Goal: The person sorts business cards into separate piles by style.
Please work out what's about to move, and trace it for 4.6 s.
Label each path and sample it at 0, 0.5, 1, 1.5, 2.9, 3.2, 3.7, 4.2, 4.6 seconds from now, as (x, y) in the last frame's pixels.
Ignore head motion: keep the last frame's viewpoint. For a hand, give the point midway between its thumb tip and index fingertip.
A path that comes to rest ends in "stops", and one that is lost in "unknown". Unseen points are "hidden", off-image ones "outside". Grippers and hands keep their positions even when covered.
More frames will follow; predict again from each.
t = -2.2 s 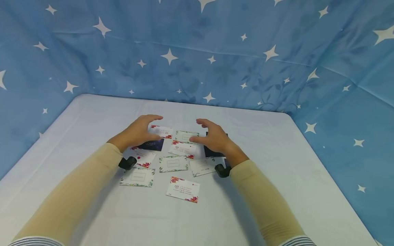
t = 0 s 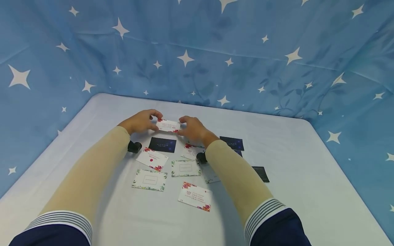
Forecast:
white business card with red flowers: (192, 151) (192, 151) (192, 151) (192, 151) (198, 152) (199, 149) (187, 137) (174, 124) (167, 121)
left hand: (163, 123) (159, 120) (160, 119) (174, 127) (193, 151) (193, 148) (181, 135) (168, 122) (162, 119)
right hand: (180, 126) (177, 122) (178, 120) (190, 126) (207, 155) (208, 151) (199, 137) (185, 124) (178, 121)

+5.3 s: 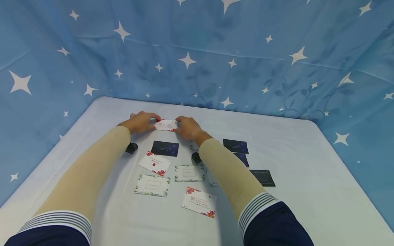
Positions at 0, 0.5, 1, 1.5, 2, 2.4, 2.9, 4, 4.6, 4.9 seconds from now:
red floral business card with red dot: (155, 163) (155, 163) (155, 163) (155, 163) (155, 163) (157, 166) (160, 150) (167, 125) stops
left hand: (161, 124) (160, 124) (162, 127) (156, 144) (153, 161) (153, 162) (156, 147) (164, 124) stops
right hand: (178, 124) (179, 124) (180, 128) (169, 147) (164, 166) (164, 165) (171, 150) (178, 124) stops

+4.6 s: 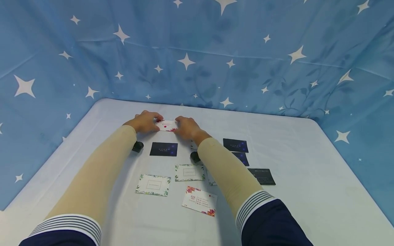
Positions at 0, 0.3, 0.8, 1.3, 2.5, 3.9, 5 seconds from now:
white business card with red flowers: (199, 201) (199, 201) (199, 201) (199, 201) (202, 201) (194, 168) (171, 123)
left hand: (164, 125) (164, 125) (164, 124) (174, 126) (195, 197) (186, 169) (164, 121)
right hand: (177, 125) (177, 125) (178, 125) (182, 125) (213, 201) (207, 172) (182, 123)

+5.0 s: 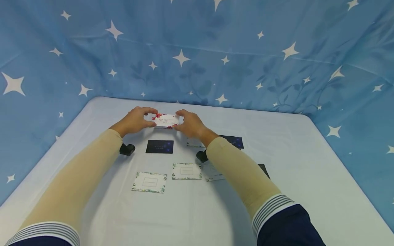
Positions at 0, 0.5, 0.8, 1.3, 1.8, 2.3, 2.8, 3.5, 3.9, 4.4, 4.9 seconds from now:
white business card with green leaf border: (194, 142) (194, 142) (194, 142) (194, 142) (194, 142) (194, 142) (194, 142) (204, 141) (203, 141) (194, 129) (187, 125)
left hand: (160, 119) (157, 119) (156, 120) (154, 121) (154, 122) (163, 119) (190, 135) (195, 141) (195, 140) (187, 129) (181, 124)
right hand: (177, 120) (173, 121) (172, 122) (173, 123) (174, 123) (178, 119) (207, 137) (210, 141) (209, 142) (203, 131) (196, 123)

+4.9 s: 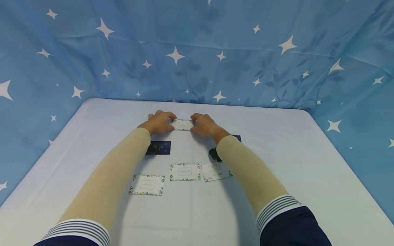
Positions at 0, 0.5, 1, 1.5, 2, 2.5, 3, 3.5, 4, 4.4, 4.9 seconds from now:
white business card with green leaf border: (185, 172) (185, 172) (185, 172) (185, 172) (185, 173) (186, 155) (185, 136) (182, 126) stops
left hand: (178, 123) (179, 124) (182, 151) (180, 174) (179, 173) (180, 155) (180, 135) (178, 126) stops
right hand: (193, 123) (193, 122) (195, 146) (197, 173) (197, 173) (198, 155) (197, 135) (193, 124) stops

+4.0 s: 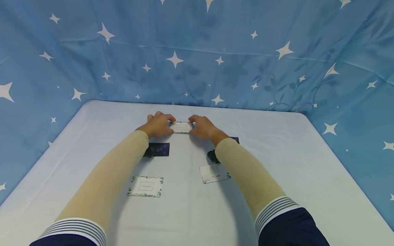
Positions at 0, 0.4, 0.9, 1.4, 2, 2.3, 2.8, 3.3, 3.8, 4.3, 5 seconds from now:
white business card with green leaf corners: (215, 174) (215, 174) (215, 174) (215, 174) (215, 173) (216, 174) (212, 166) (190, 135) (182, 127) stops
left hand: (177, 127) (177, 126) (178, 127) (188, 132) (214, 170) (213, 176) (208, 167) (187, 134) (179, 126) stops
right hand: (192, 125) (192, 126) (193, 126) (204, 132) (226, 169) (228, 172) (224, 166) (202, 135) (193, 126) stops

